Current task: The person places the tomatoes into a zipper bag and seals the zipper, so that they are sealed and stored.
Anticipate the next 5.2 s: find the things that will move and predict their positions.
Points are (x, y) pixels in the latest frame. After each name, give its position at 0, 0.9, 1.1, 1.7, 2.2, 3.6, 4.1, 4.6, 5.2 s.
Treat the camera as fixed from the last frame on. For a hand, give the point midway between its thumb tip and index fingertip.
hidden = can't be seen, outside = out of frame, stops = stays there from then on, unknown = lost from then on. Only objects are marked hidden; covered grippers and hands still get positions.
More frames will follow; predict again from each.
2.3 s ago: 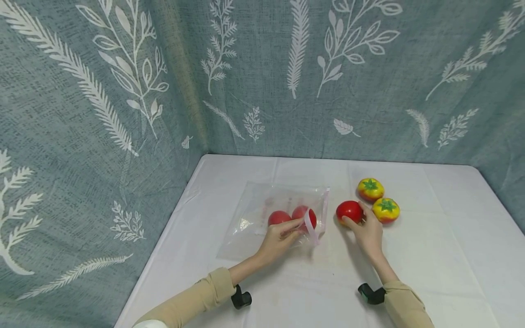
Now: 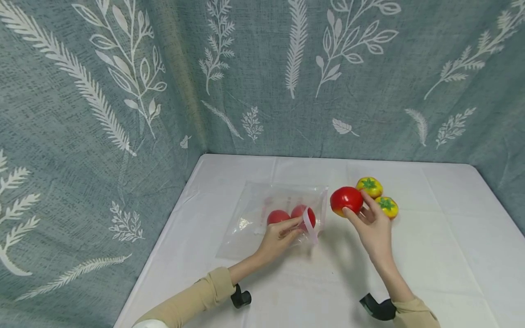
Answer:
red tomato: (346, 201) (329, 214) (326, 216) (322, 219) (319, 218) (313, 222) (308, 222) stops
red tomato: (303, 216) (303, 216) (303, 216) (303, 216) (300, 216) (294, 214) (290, 211) stops
red tomato: (278, 220) (278, 220) (278, 220) (278, 220) (276, 220) (269, 219) (265, 218) stops
right hand: (340, 198) (323, 210) (320, 211) (315, 214) (311, 213) (305, 217) (301, 217) stops

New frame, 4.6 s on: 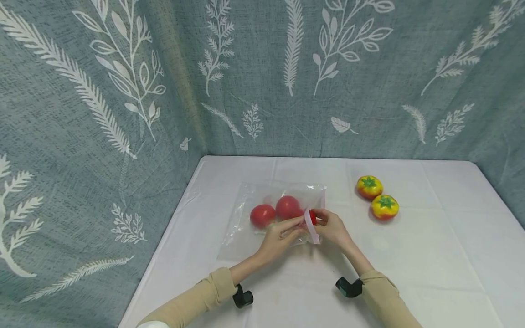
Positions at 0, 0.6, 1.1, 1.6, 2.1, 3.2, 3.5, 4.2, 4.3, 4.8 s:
right hand: (299, 216) (299, 215) (302, 212) (306, 207) (318, 202) (363, 189) (370, 190) (378, 194) (378, 194) (374, 201)

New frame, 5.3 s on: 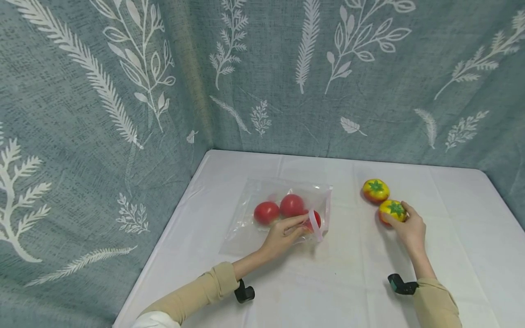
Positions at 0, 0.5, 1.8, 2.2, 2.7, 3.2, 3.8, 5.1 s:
yellow-red tomato with green stem: (392, 212) (391, 209) (384, 196) (380, 194) (369, 195) (359, 199) (353, 203) (337, 215)
right hand: (381, 207) (381, 203) (375, 192) (371, 191) (361, 189) (350, 194) (344, 197) (327, 209)

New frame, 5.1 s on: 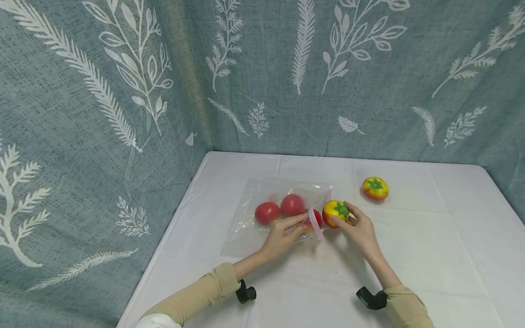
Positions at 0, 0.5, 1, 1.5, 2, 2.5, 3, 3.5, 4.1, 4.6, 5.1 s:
red tomato: (311, 220) (311, 220) (306, 220) (299, 218) (294, 219) (290, 219) (287, 220) stops
yellow-red tomato with green stem: (336, 214) (334, 216) (329, 216) (323, 214) (319, 212) (315, 212) (312, 213) stops
right hand: (326, 208) (324, 210) (319, 210) (313, 208) (309, 208) (307, 207) stops

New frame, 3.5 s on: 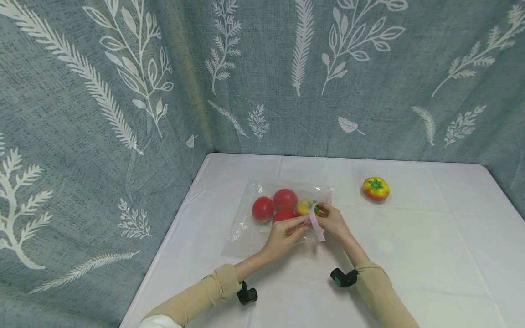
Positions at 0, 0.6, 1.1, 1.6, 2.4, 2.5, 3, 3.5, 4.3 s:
right hand: (303, 208) (301, 209) (303, 208) (304, 208) (308, 207) (309, 206) (317, 203) (327, 196) (342, 187)

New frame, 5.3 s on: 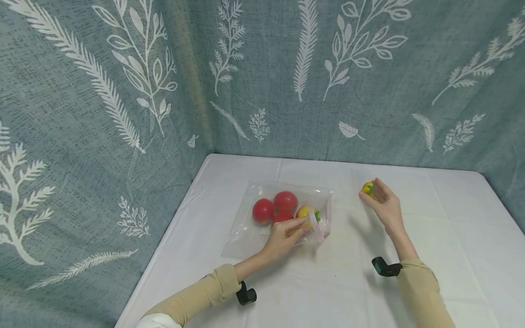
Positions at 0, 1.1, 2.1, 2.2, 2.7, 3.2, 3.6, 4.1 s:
right hand: (356, 184) (371, 179) (365, 189) (366, 189) (367, 190) (369, 188) (368, 186) (364, 183)

